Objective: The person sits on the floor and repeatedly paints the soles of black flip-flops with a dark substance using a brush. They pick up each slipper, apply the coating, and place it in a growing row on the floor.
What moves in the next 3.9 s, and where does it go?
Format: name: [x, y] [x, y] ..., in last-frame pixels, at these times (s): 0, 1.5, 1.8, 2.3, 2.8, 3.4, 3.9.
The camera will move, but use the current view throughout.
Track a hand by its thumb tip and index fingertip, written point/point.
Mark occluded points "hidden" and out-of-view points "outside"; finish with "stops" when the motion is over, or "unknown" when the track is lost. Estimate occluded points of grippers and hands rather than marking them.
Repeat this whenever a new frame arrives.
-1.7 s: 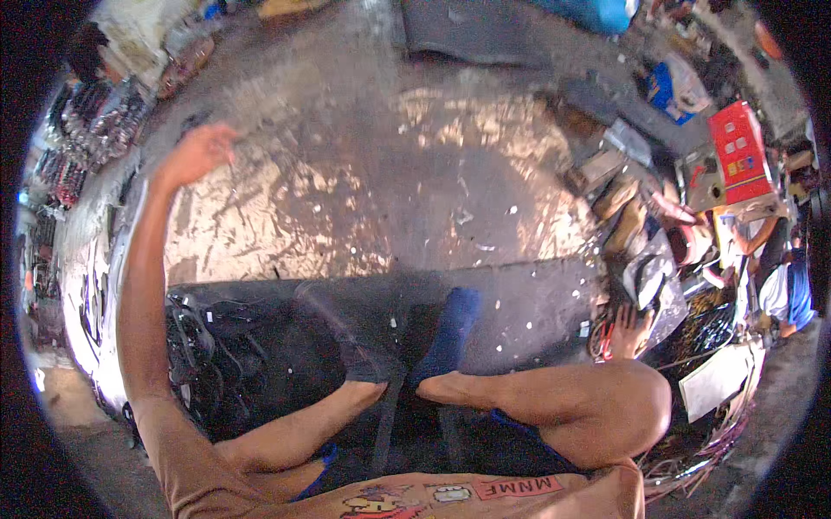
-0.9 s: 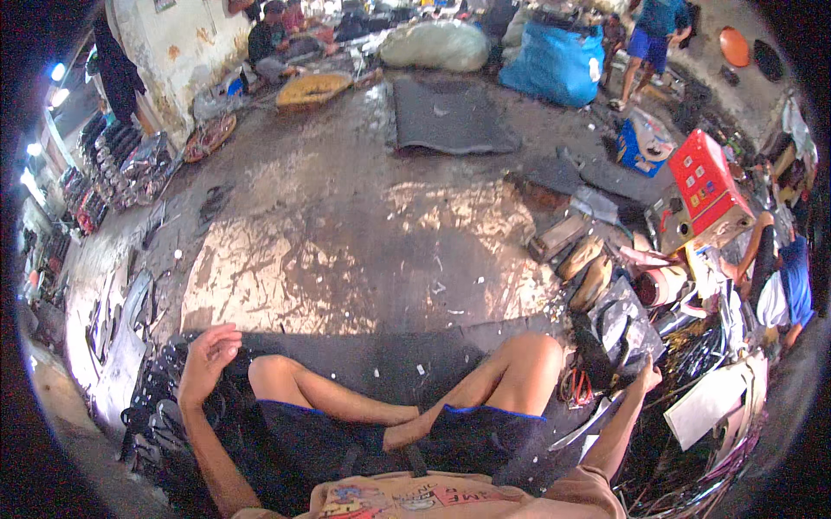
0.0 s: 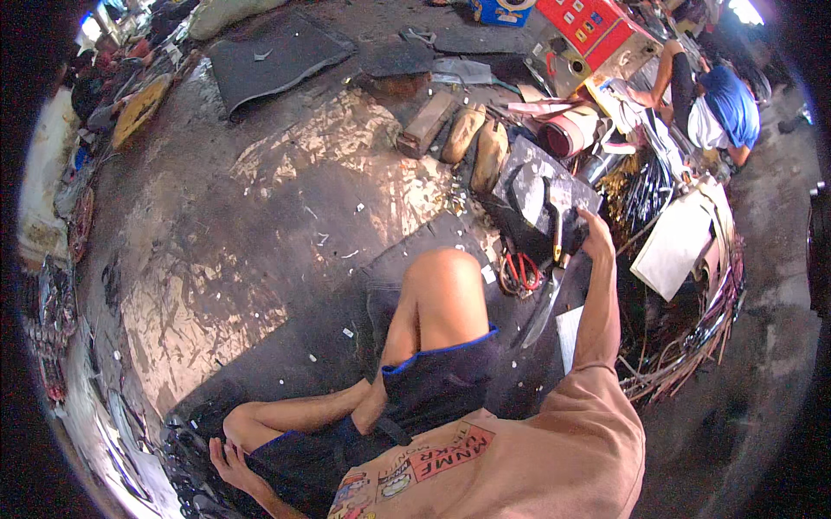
wide paintbrush with yellow-tipped handle: [558, 214] [490, 187] [329, 322] [332, 357] [347, 333] [324, 405] [409, 249]
dark square board lid: [545, 200] [446, 171] [310, 325] [311, 358] [312, 352] [302, 360] [340, 273]
gray glue-stained rubber scrap: [526, 195] [385, 196] [252, 365] [251, 427] [251, 427] [256, 402] hidden
left hand: [224, 450]/[212, 441] [237, 435]/[230, 426] [264, 477]/[253, 470] [252, 439]/[228, 430] [286, 359]/[293, 345] [275, 361]/[293, 347] [319, 386]/[290, 352]
right hand: [575, 207]/[572, 205] [518, 169]/[506, 171] [334, 284]/[339, 277] [345, 330]/[351, 306] [352, 341]/[357, 326] [335, 392]/[305, 382] [369, 273]/[377, 262]

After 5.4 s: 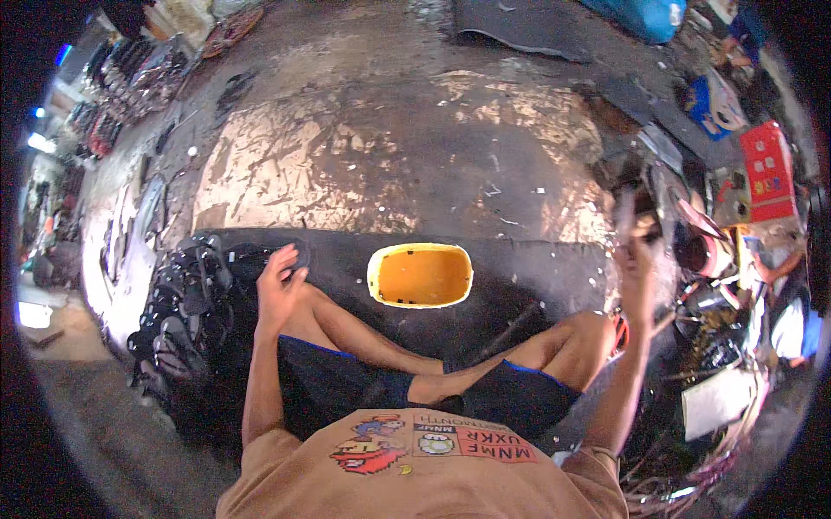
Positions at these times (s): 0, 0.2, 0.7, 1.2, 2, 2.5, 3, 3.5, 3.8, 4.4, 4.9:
wide paintbrush with yellow-tipped handle: [631, 223] [559, 229] [486, 190] [555, 254] [455, 268] [492, 292] [553, 213] [499, 257] [515, 287] [586, 215] [526, 210]
black flip-flop: hidden hidden hidden [144, 376] [129, 359] [306, 323] [328, 264] [343, 267] [347, 278] [338, 254] [373, 264]
left hand: [304, 273]/[291, 249] [283, 293]/[273, 272] [291, 308]/[283, 291] [160, 377]/[148, 390] [158, 374]/[136, 379] [303, 362]/[298, 336] [319, 292]/[331, 268] [333, 292]/[346, 273] [346, 298]/[348, 273] [331, 284]/[339, 254] [364, 294]/[373, 259]
right hand: [614, 245]/[621, 233] [560, 254]/[578, 230] [497, 217]/[500, 184] [563, 260]/[568, 237] [453, 273]/[461, 264] [494, 284]/[504, 282] [573, 204]/[564, 205] [496, 252]/[507, 252] [502, 284]/[516, 277] [596, 206]/[585, 209] [526, 203]/[523, 198]

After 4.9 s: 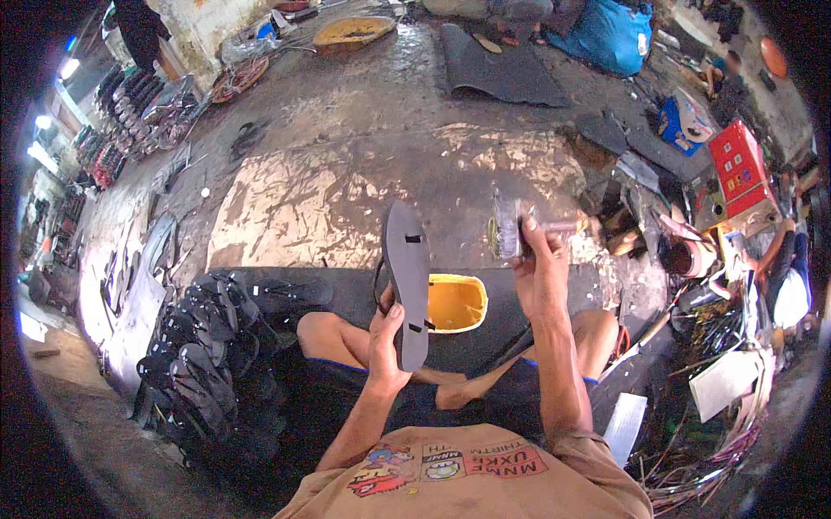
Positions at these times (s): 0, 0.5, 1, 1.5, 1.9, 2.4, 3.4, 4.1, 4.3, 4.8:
wide paintbrush with yellow-tipped handle: [530, 227] [487, 259] [484, 278] [519, 243] [590, 246] [576, 256] [511, 312] [504, 247] [501, 229] [491, 220]
black flip-flop: [406, 283] [411, 288] [398, 259] [383, 251] [371, 130] [387, 154] stops
black flip-flop: hidden hidden hidden hidden hidden hidden [192, 380] [367, 302] [385, 294] [426, 296]
left hand: [400, 308]/[403, 282] [402, 314]/[415, 294] [397, 305]/[397, 269] [377, 278]/[385, 257] [367, 138]/[367, 134] [375, 197]/[363, 186] [202, 408]/[174, 402] [344, 330]/[360, 317] [364, 319]/[386, 304] [397, 328]/[415, 306]
right hand: [530, 221]/[527, 219] [456, 254]/[473, 250] [432, 294]/[452, 276] [473, 252]/[479, 252] [580, 238]/[588, 242] [570, 255]/[574, 258] [509, 309]/[514, 310] [509, 239]/[499, 236] [492, 225]/[495, 217] [466, 214]/[475, 224]

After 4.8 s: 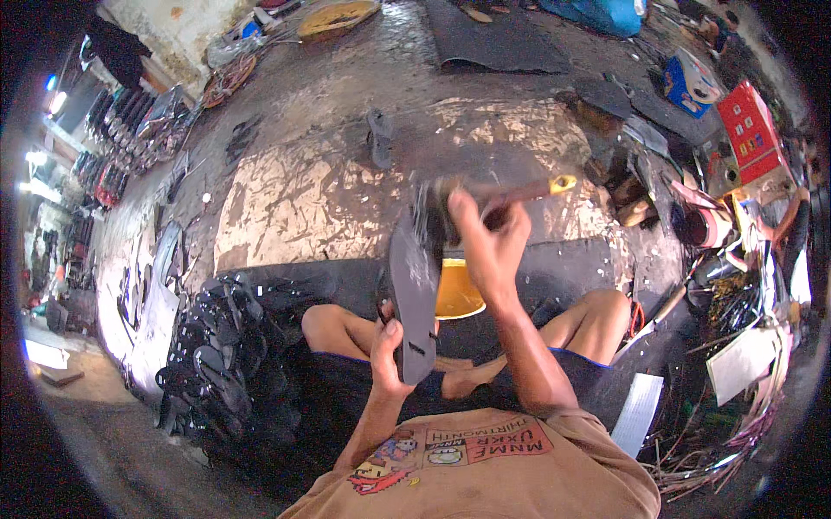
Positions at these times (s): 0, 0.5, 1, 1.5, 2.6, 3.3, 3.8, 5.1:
wide paintbrush with yellow-tipped handle: [483, 204] [449, 290] [470, 280] [551, 222] [520, 268] [515, 222] [494, 232] [580, 218]
black flip-flop: [414, 291] [376, 251] [391, 229] [386, 135] [413, 133] stops
black flip-flop: hidden hidden hidden hidden [206, 359] [389, 287] [413, 293] [431, 105]
left hand: [391, 323]/[411, 297] [356, 285]/[390, 261] [356, 253]/[381, 240] [388, 142]/[389, 143] [224, 378]/[188, 372] [360, 315]/[390, 300] [392, 327]/[411, 302] [424, 99]/[429, 102]
right hand: [454, 199]/[466, 208] [404, 307]/[422, 283] [440, 284]/[453, 269] [543, 215]/[547, 215] [518, 266]/[525, 265] [510, 218]/[504, 209] [459, 230]/[474, 230] [571, 211]/[579, 210]

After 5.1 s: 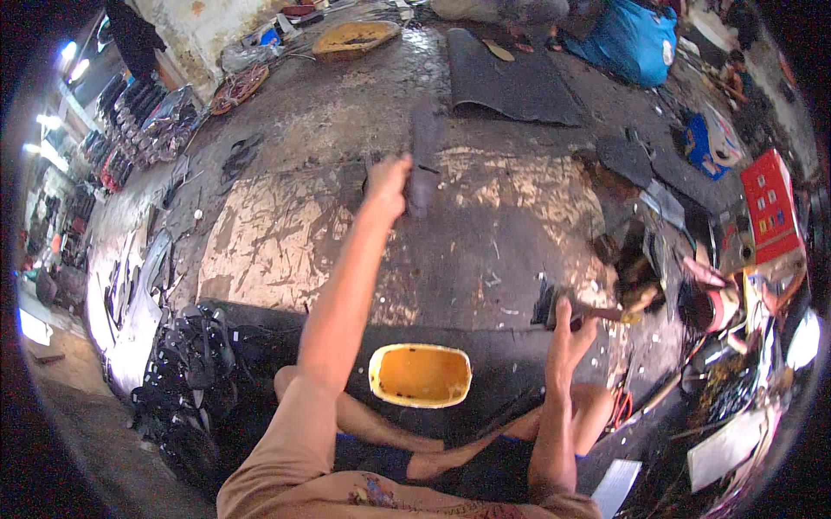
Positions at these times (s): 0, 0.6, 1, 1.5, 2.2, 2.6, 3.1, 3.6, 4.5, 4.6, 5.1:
wide paintbrush with yellow-tipped handle: [575, 308] [575, 319] [446, 370] [493, 380] [493, 345] [446, 386] [437, 400] [478, 352] [552, 334] [554, 338] [478, 363]
black flip-flop: [421, 161] [439, 186] stops
black flip-flop: hidden hidden [203, 357] [272, 397] [364, 390] [375, 393] [343, 373] [339, 358] [337, 198] stops
left hand: [414, 154]/[419, 157] [306, 305]/[295, 295] [207, 364]/[193, 355] [274, 448]/[264, 440] [344, 404]/[364, 387] [360, 414]/[374, 383] [319, 399]/[348, 367] [319, 377]/[344, 352] [320, 236]/[301, 230] [240, 302]/[212, 284] [216, 394]/[188, 371]
right hand: [566, 301]/[575, 296] [564, 317]/[568, 312] [444, 376]/[450, 368] [492, 378]/[502, 374] [485, 341]/[483, 328] [403, 399]/[419, 384] [378, 417]/[400, 393] [446, 349]/[460, 351] [544, 329]/[551, 330] [545, 334]/[569, 341] [472, 362]/[481, 352]

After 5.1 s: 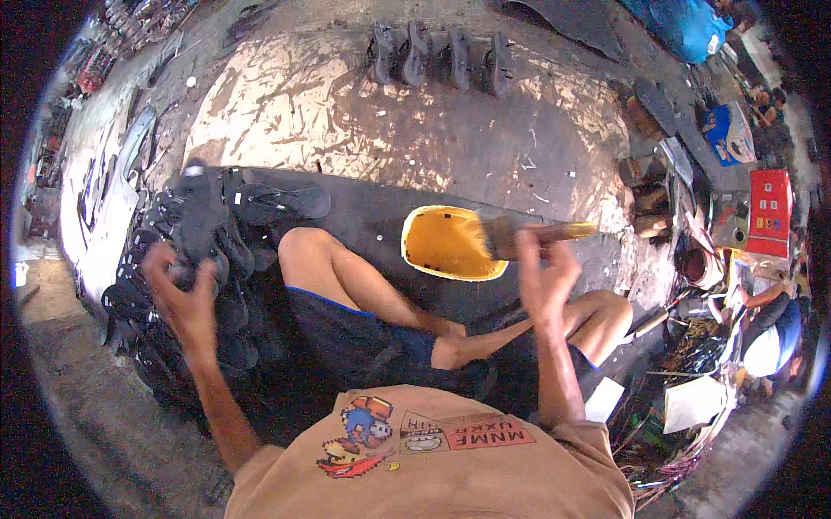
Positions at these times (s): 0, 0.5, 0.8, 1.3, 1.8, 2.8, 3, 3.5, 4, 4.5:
wide paintbrush with yellow-tipped handle: [526, 236] [567, 240] [563, 216] [553, 207] [509, 273] [594, 224] [604, 226] [488, 238] [523, 270] [562, 218]
black flip-flop: [192, 227] [325, 273] [399, 242] [444, 259] [437, 209] [529, 85] [533, 76] stops
black flip-flop: hidden hidden hidden hidden hidden hidden hidden [172, 246] [226, 257] [402, 255]
left hand: [203, 269]/[171, 241] [320, 311]/[314, 285] [371, 269]/[397, 256] [408, 291]/[426, 266] [385, 242]/[439, 217] [521, 84]/[517, 88] [530, 108]/[523, 98] [186, 259]/[165, 263] [240, 313]/[225, 292] [375, 279]/[403, 266]
right hand: [523, 232]/[529, 226] [588, 233]/[578, 226] [562, 205]/[557, 196] [516, 197]/[529, 198] [464, 280]/[491, 255] [589, 216]/[590, 216] [603, 220]/[595, 221] [488, 243]/[494, 233] [520, 268]/[522, 267] [576, 213]/[563, 210]

